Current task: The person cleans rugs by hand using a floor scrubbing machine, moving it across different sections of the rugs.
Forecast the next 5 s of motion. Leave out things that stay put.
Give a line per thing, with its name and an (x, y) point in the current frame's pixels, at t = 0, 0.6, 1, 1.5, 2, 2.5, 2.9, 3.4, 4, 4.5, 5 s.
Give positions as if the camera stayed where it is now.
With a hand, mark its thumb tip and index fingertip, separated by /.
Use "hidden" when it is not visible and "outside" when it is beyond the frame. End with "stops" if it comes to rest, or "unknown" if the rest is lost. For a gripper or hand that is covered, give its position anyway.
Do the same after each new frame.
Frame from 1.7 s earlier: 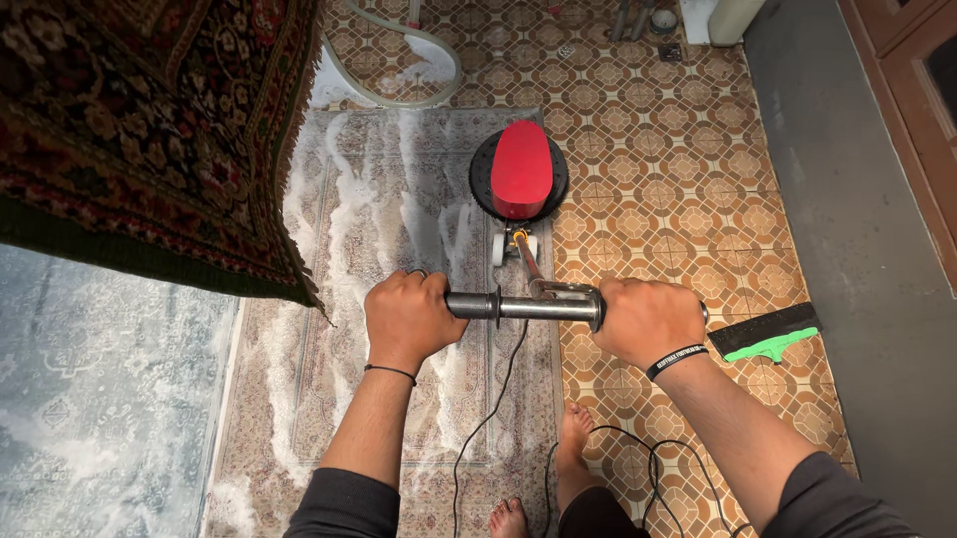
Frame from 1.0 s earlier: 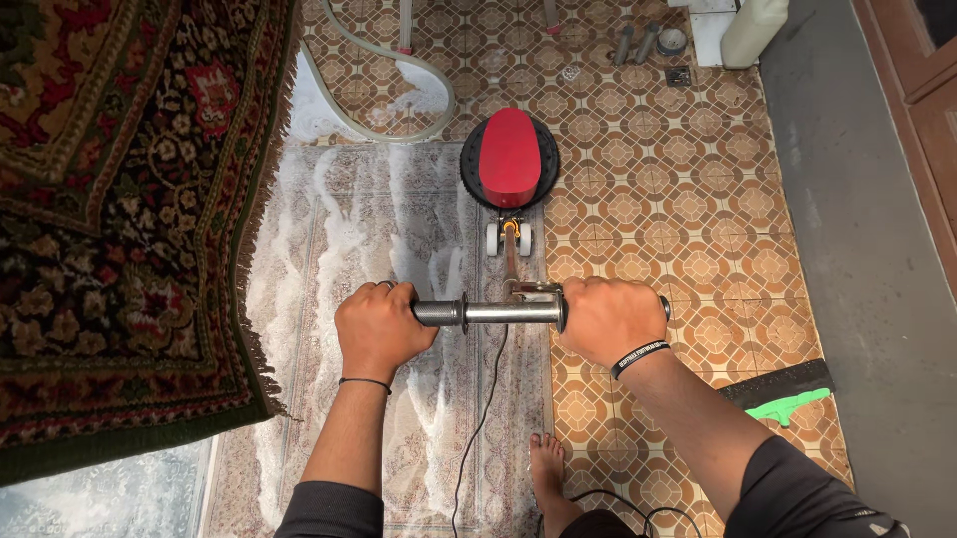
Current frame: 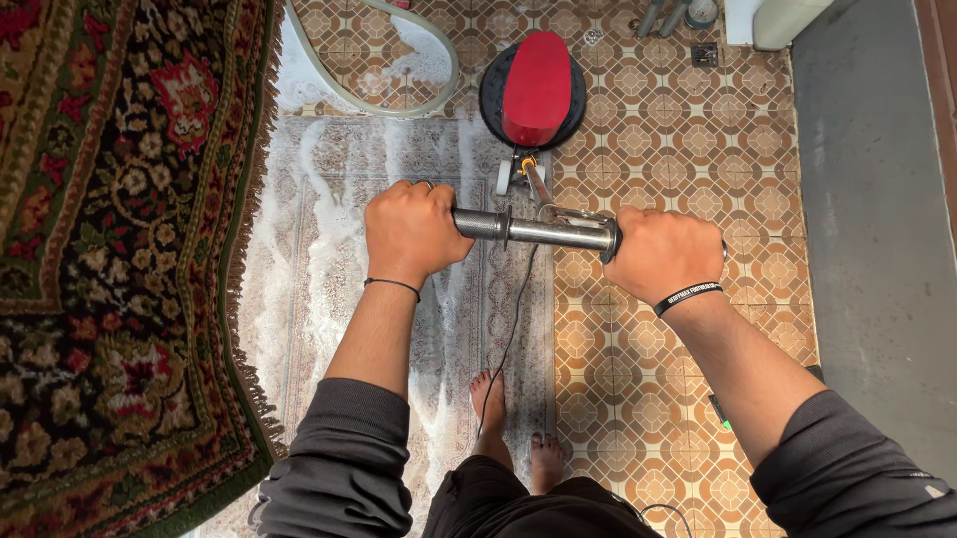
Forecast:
red and black floor scrubbing machine: (535, 102) (525, 126) (535, 162) (524, 236) (516, 358) (512, 448) (515, 484) outside outside outside outside
left hand: (459, 224)/(441, 216) (462, 228)/(449, 217) (465, 256)/(454, 236) outside outside outside outside outside outside outside outside
right hand: (619, 237)/(634, 239) (624, 258)/(630, 248) (626, 282)/(626, 273) (633, 391)/(638, 384) (684, 533)/(683, 512) outside outside outside outside outside outside

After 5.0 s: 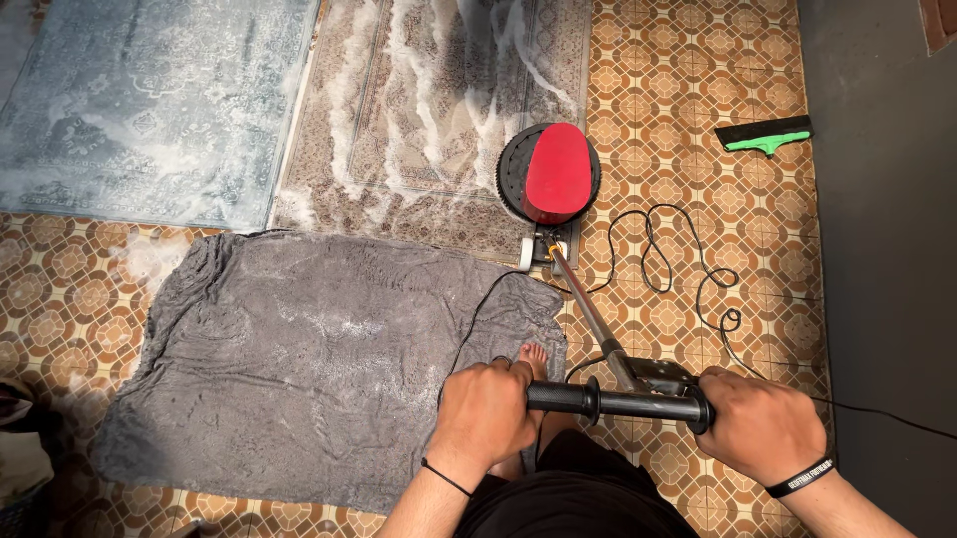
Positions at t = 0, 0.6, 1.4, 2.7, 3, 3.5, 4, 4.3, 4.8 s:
red and black floor scrubbing machine: (555, 182) (597, 187) (653, 182) (651, 36) outside outside outside outside outside
left hand: (532, 403)/(519, 387) (623, 449)/(604, 432) (633, 468)/(612, 443) (588, 213)/(564, 210) (602, 136)/(582, 134) (587, 22)/(570, 22) outside outside outside
right hand: (708, 407)/(708, 393) (774, 445)/(775, 420) (780, 431)/(788, 417) (742, 194)/(740, 195) (735, 102)/(733, 107) outside outside outside outside

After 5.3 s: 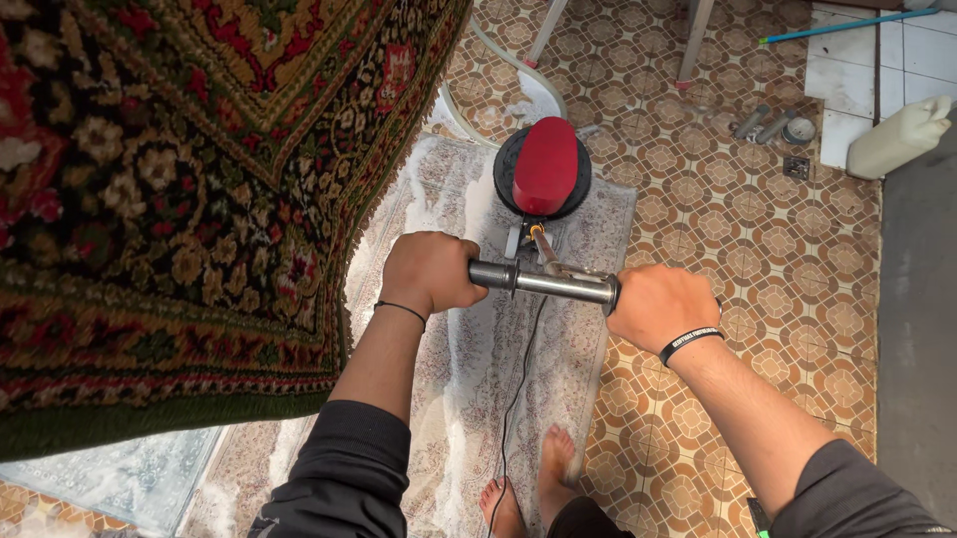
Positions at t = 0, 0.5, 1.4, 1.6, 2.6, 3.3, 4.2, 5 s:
red and black floor scrubbing machine: (544, 178) (590, 147) (558, 199) (532, 243) outside outside outside outside
left hand: (473, 288)/(465, 276) (483, 236)/(475, 223) (470, 309)/(466, 293) (446, 369)/(444, 352) outside outside outside outside
right hand: (623, 305)/(630, 301) (628, 269)/(632, 268) (609, 349)/(611, 346) (589, 412)/(594, 407) outside outside outside outside

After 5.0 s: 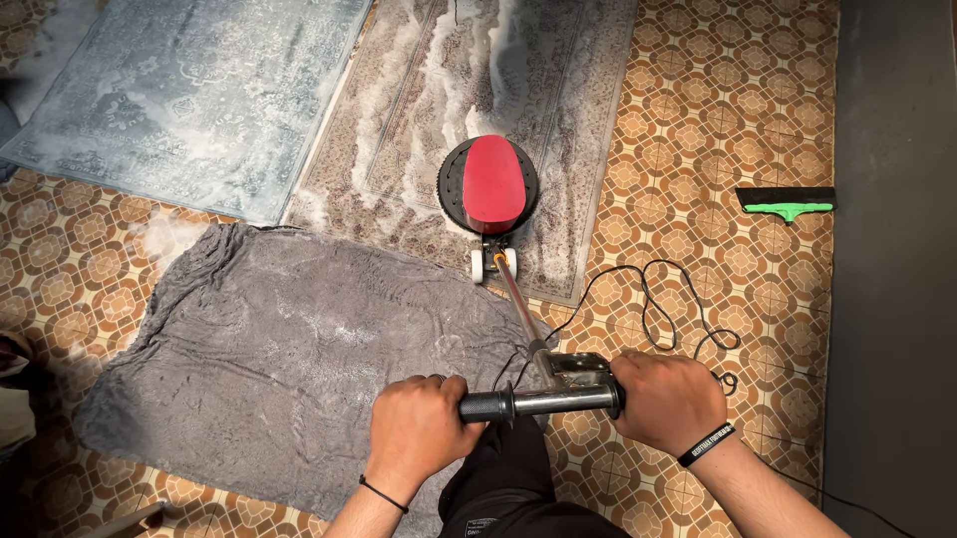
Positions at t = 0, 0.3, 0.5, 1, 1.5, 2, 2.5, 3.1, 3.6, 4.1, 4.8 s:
red and black floor scrubbing machine: (492, 193) (510, 179) (516, 141) (485, 70) (446, 29) outside (513, 12) (646, 67) (664, 95) (698, 24) (636, 39)
left hand: (479, 415)/(453, 405) (567, 395)/(515, 385) (579, 349)/(544, 354) (586, 272)/(562, 279) (573, 181)/(557, 187) (539, 112)/(522, 121) (618, 119)/(602, 124) (846, 103)/(845, 110) (851, 49)/(870, 50) (817, 5)/(821, 16) (748, 84)/(751, 97)
right hand: (617, 384)/(625, 376) (683, 334)/(685, 331) (699, 297)/(701, 292) (683, 187)/(685, 183) (635, 98)/(640, 91) (577, 23)/(574, 22) (641, 33)/(633, 32) (810, 41)/(790, 36) outside outside (698, 3)/(693, 3)

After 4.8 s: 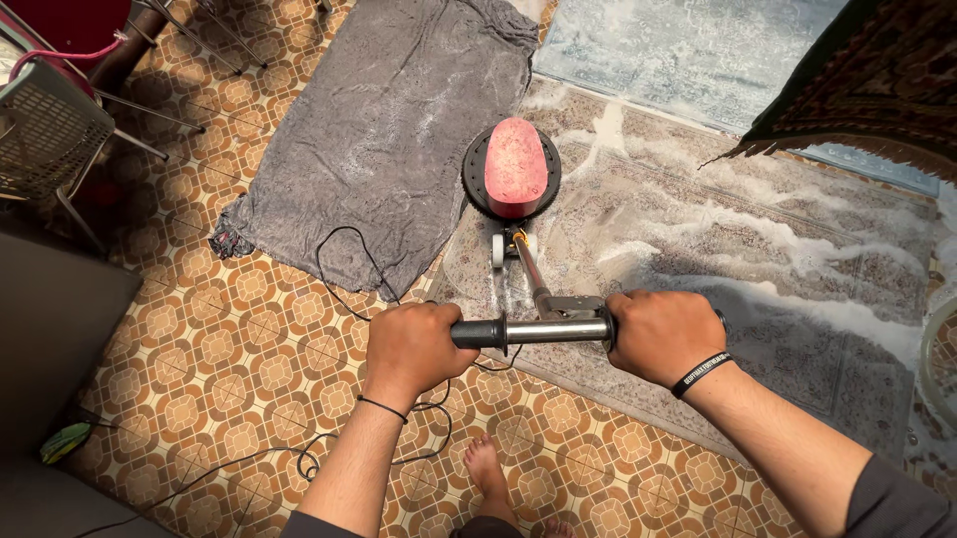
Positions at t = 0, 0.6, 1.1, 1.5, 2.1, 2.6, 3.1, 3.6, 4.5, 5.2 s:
red and black floor scrubbing machine: (513, 178) (489, 101) (518, 18) outside outside outside outside (475, 81) (403, 230) (391, 366)
left hand: (469, 337)/(449, 333) (444, 205)/(434, 195) (449, 126)/(438, 117) (456, 70)/(446, 63) (459, 34)/(453, 24) (455, 15)/(456, 5) (442, 73)/(442, 61) (403, 194)/(399, 178) (354, 394)/(343, 383) outside
right hand: (619, 322)/(627, 323) (587, 207)/(597, 211) (575, 136)/(584, 141) (578, 83)/(586, 89) (576, 57)/(586, 60) (564, 55)/(578, 59) (555, 104)/(565, 105) (523, 232)/(533, 234) (499, 435)/(513, 426) outside

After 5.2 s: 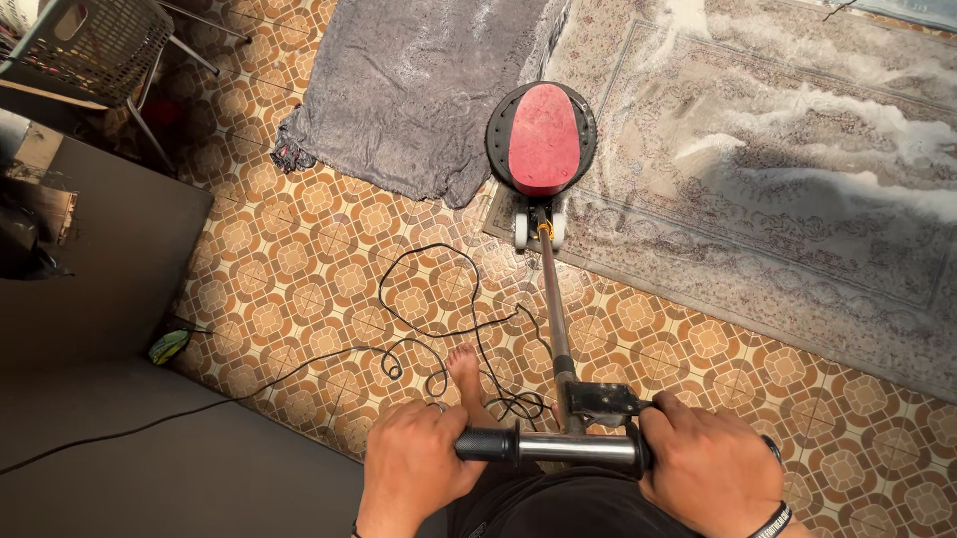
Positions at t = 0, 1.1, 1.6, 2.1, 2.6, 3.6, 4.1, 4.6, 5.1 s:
red and black floor scrubbing machine: (543, 148) (602, 221) (592, 219) (605, 228) (623, 219) (653, 9) outside outside outside
left hand: (481, 443)/(456, 434) outside outside outside/(457, 528) (500, 525)/(480, 511) (428, 202)/(413, 191) (462, 111)/(450, 94) outside outside
right hand: (650, 446)/(651, 412) outside/(727, 537) outside outside outside (597, 211)/(601, 218) (628, 124)/(633, 129) outside/(701, 1) outside

